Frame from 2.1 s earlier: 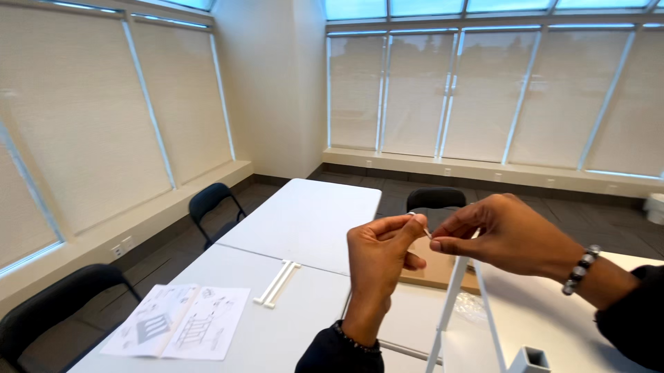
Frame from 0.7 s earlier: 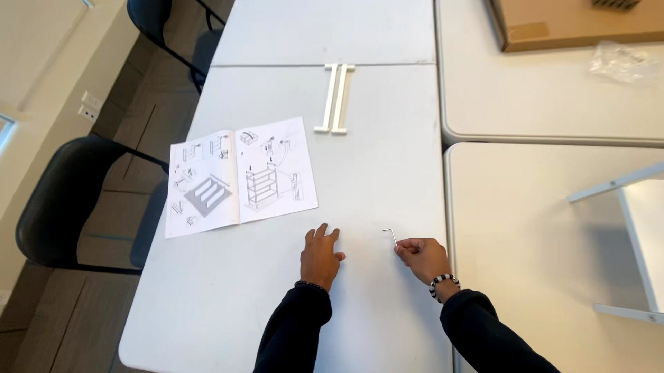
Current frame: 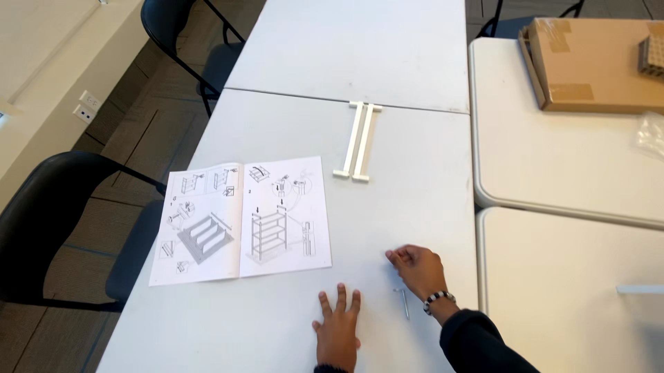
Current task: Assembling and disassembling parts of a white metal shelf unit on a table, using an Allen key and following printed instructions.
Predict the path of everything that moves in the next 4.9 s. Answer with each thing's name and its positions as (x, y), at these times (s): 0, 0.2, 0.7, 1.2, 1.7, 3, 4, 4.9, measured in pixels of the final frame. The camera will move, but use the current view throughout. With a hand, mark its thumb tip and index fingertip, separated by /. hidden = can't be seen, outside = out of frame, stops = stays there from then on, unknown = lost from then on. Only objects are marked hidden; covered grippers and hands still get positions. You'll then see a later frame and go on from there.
white shelf handle bar: (366, 143) (366, 143) (365, 153) (384, 179) (454, 215) hidden hidden hidden
left hand: (355, 343)/(355, 290) (359, 346)/(357, 295) (350, 326)/(357, 299) (347, 328)/(354, 293) (355, 335)/(353, 283) unknown
right hand: (387, 252)/(393, 261) (367, 212)/(367, 205) (363, 204)/(365, 191) (394, 216)/(398, 207) (468, 263)/(464, 223) unknown

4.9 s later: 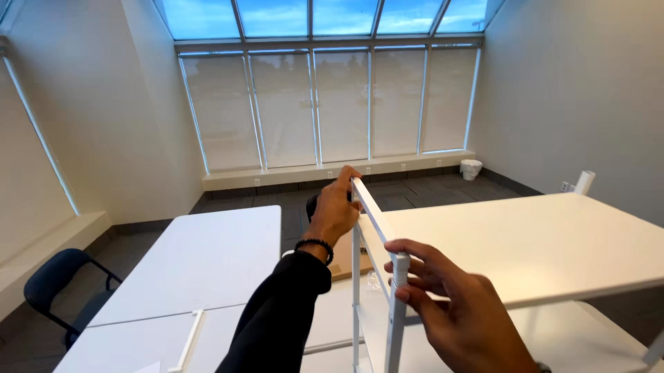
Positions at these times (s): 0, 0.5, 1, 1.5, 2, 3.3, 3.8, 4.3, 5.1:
white shelf handle bar: (375, 218) (382, 221) (382, 217) (363, 191) stops
white shelf handle bar: (190, 341) (190, 341) (190, 341) (190, 341) (190, 341) outside outside outside (662, 187)
left hand: (357, 206)/(360, 181) (360, 211)/(362, 179) (349, 210)/(366, 175) (344, 233)/(344, 204) (188, 368)/(193, 369) outside unknown
right hand: (405, 291)/(390, 250) (411, 297)/(398, 251) (400, 290)/(399, 235) (329, 312)/(320, 289) (219, 366)/(219, 363) outside unknown

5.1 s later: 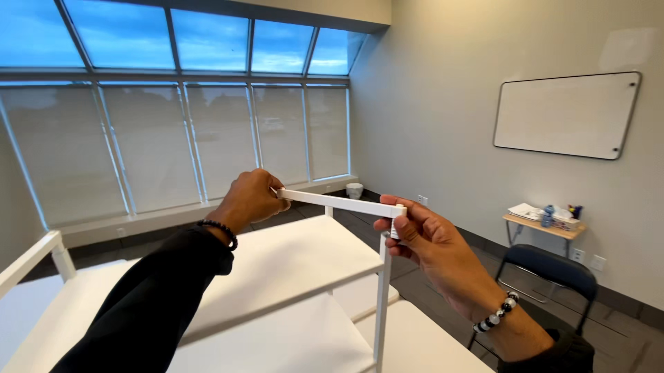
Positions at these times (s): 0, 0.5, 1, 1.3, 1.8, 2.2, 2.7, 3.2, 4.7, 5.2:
white shelf handle bar: (340, 203) (347, 187) (352, 196) (354, 198) (358, 200) (359, 199) (355, 197) (357, 197) (365, 303) (365, 303)
left hand: (285, 207)/(283, 205) (318, 185)/(322, 176) (320, 194)/(329, 187) (324, 204)/(332, 186) (331, 207)/(333, 185) (332, 208)/(333, 186) (325, 208)/(327, 185) (316, 212)/(326, 178) unknown
right hand: (398, 219)/(380, 202) (373, 215)/(364, 196) (376, 227)/(366, 208) (378, 240)/(367, 214) (379, 253)/(366, 220) (378, 256)/(364, 222) (375, 245)/(363, 214) (375, 244)/(374, 202) unknown

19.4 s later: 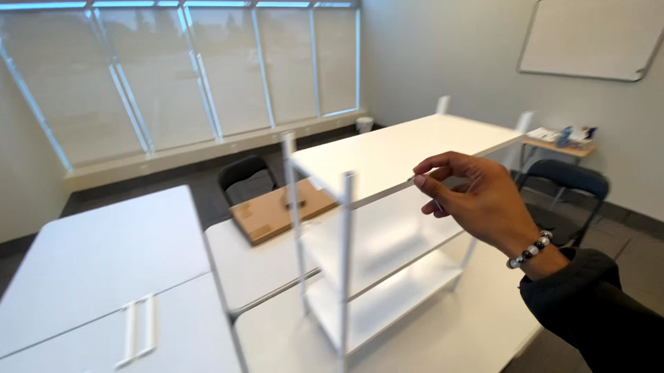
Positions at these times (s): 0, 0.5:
small metal Allen key: (435, 201) (611, 136)
right hand: (416, 181)/(417, 170) (605, 118)/(601, 111)

